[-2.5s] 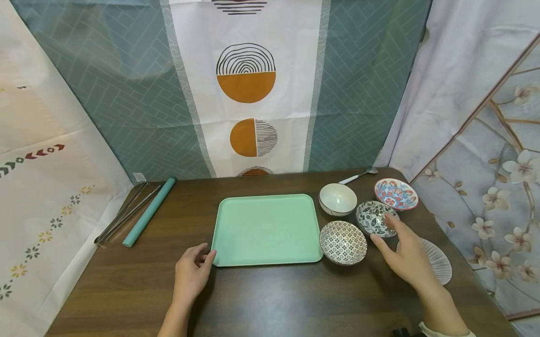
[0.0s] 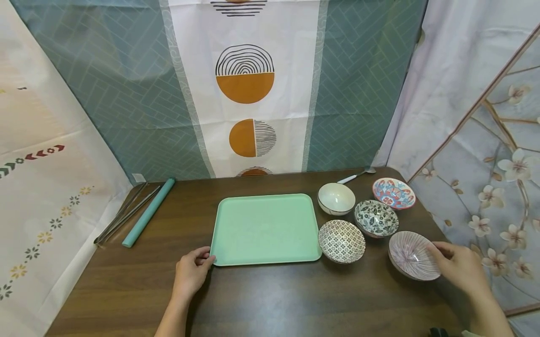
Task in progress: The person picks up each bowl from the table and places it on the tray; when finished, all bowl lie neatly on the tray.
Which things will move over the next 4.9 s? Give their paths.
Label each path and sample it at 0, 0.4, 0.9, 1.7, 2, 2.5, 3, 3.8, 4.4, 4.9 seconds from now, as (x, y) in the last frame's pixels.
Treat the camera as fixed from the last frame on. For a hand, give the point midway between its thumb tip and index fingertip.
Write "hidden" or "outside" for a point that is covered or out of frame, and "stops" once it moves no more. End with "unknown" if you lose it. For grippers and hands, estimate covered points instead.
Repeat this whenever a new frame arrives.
purple striped bowl: (415, 256) (409, 242) (403, 233) (358, 217) (342, 214) (320, 209) (292, 204) (259, 204) (242, 204) (230, 198)
right hand: (428, 245) (423, 233) (417, 226) (369, 205) (352, 202) (330, 198) (304, 196) (272, 198) (255, 199) (243, 202)

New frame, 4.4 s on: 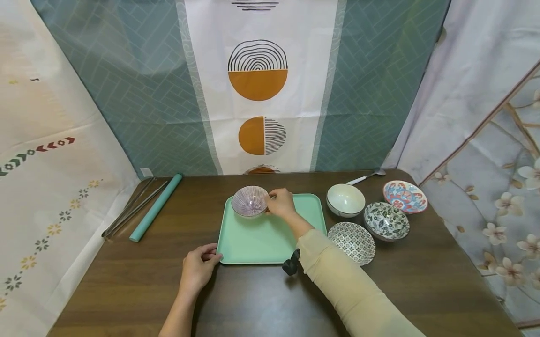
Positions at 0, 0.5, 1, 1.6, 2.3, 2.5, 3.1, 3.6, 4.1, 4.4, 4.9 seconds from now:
purple striped bowl: (251, 202) (238, 196) stops
right hand: (263, 197) (251, 200) (264, 194) (282, 189) (327, 183) (338, 183) (384, 182) (416, 192) (428, 200) (418, 206) (420, 204)

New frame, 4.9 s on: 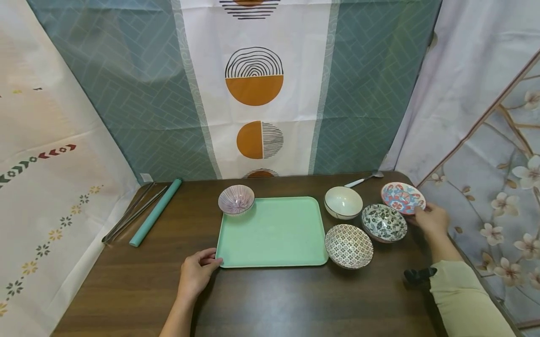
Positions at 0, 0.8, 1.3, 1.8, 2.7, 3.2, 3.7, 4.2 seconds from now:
red and blue patterned bowl: (403, 199) (396, 190) (376, 190) (354, 195) (308, 207) (288, 214) (266, 225) (245, 236)
right hand: (418, 205) (414, 193) (392, 191) (368, 193) (322, 202) (300, 208) (278, 217) (258, 229)

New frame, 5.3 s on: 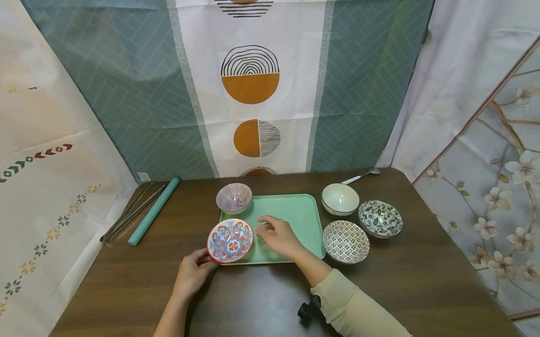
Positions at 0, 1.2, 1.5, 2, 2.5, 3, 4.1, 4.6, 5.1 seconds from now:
dark leaf-patterned bowl: (381, 219) (381, 219) (381, 219) (381, 219) (381, 219) (380, 220) (385, 203) (367, 198) (335, 201)
right hand: (254, 224) (316, 198) (335, 196) (363, 197) (392, 200) (395, 211) (401, 200) (382, 194) (349, 196)

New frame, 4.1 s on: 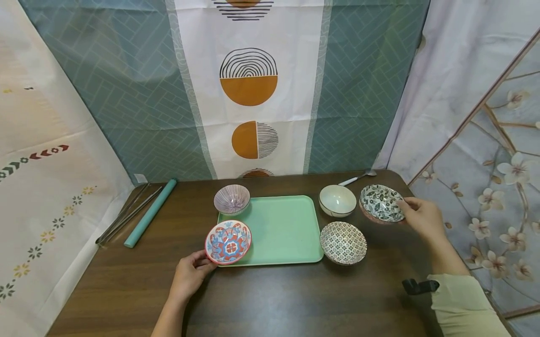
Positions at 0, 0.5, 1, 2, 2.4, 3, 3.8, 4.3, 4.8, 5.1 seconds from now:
dark leaf-patterned bowl: (382, 204) (364, 198) (333, 202) (284, 211) (271, 217) (265, 216) stops
right hand: (398, 200) (379, 195) (346, 197) (297, 207) (283, 214) (277, 210) (292, 203) (325, 191) (352, 193) (354, 198)

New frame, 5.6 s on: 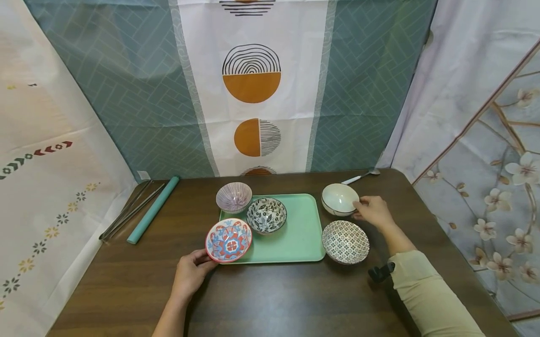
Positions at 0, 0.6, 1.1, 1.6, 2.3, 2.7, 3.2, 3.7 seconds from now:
white bowl with dark rim: (340, 199) (336, 196) (321, 191) (304, 197) stops
right hand: (352, 202) (350, 196) (335, 190) (316, 196) (323, 194) (336, 197) (346, 218) (350, 229)

